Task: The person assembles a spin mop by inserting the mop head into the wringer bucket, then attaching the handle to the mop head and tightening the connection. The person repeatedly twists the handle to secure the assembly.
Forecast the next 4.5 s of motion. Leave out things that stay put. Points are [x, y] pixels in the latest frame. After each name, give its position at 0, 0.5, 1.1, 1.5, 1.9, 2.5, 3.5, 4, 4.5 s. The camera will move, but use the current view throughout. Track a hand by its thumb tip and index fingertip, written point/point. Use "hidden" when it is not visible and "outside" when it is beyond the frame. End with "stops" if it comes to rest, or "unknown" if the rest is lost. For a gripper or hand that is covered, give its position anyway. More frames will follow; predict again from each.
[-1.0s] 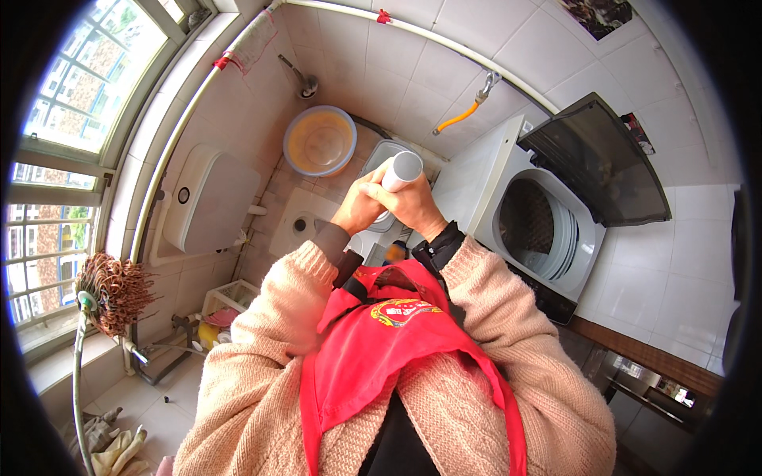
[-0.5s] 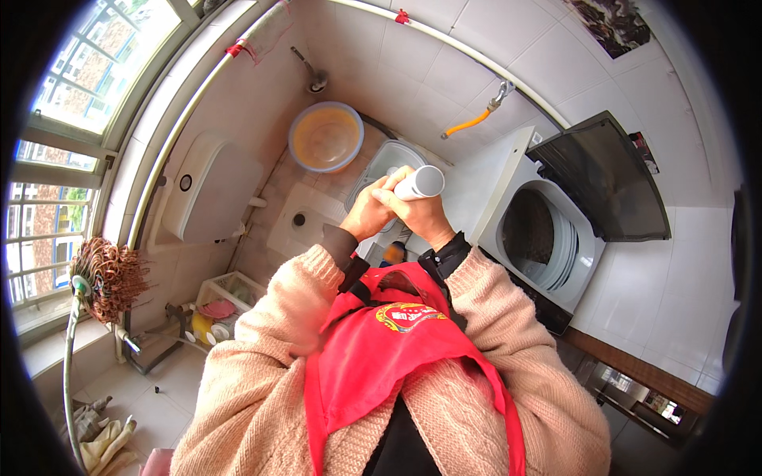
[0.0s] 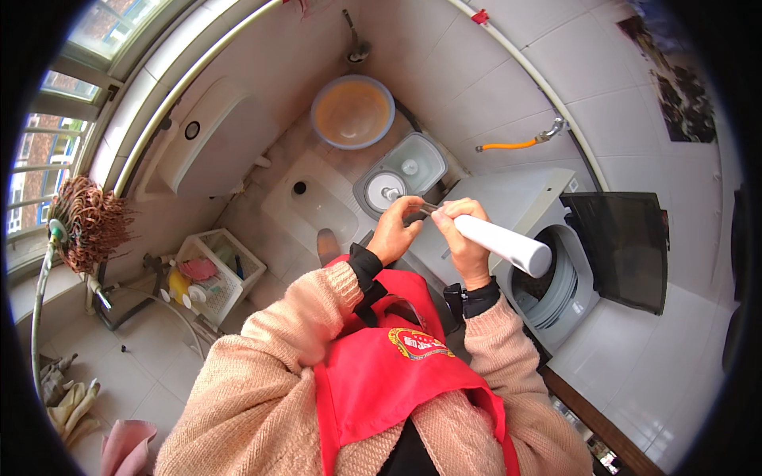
spin mop with steel pole and white grip: [433, 211] [402, 178] [412, 179] [411, 193] [416, 194] [419, 185] [417, 187] [419, 191] [423, 191]
grey wringer mop bucket: [401, 175] [401, 175] [401, 175] [401, 175] [392, 168] [393, 158] [393, 161] stops
left hand: [421, 223]/[420, 206] [360, 235]/[359, 237] [382, 229]/[379, 230] [368, 219]/[359, 220] [371, 219]/[364, 217] [382, 211]/[377, 211] stops
right hand: [436, 214]/[448, 215] [454, 201]/[470, 198] [455, 198]/[466, 196] [445, 207]/[456, 212] [452, 204]/[461, 210] [463, 198]/[471, 205] [424, 206]/[437, 203] [426, 207]/[438, 204] [446, 199]/[449, 209]

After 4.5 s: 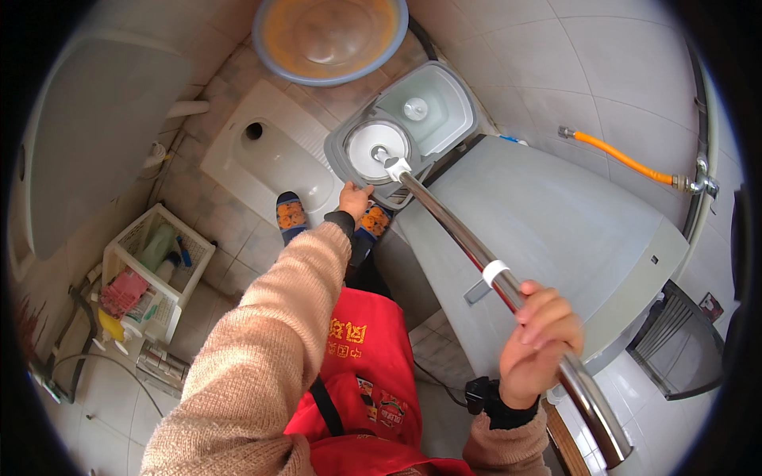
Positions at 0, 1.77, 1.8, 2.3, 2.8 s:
spin mop with steel pole and white grip: [492, 270] [515, 244] [517, 243] [486, 239] [507, 436]
grey wringer mop bucket: [401, 130] [405, 132] [403, 132] [379, 137] [344, 253]
left hand: [373, 186]/[366, 185] [391, 183]/[386, 179] [389, 181]/[384, 178] [363, 178]/[359, 174] [307, 214]/[306, 206]
right hand: [554, 351]/[541, 341] [675, 377]/[640, 377] [678, 371]/[641, 373] [666, 400]/[634, 386] outside/[608, 453]

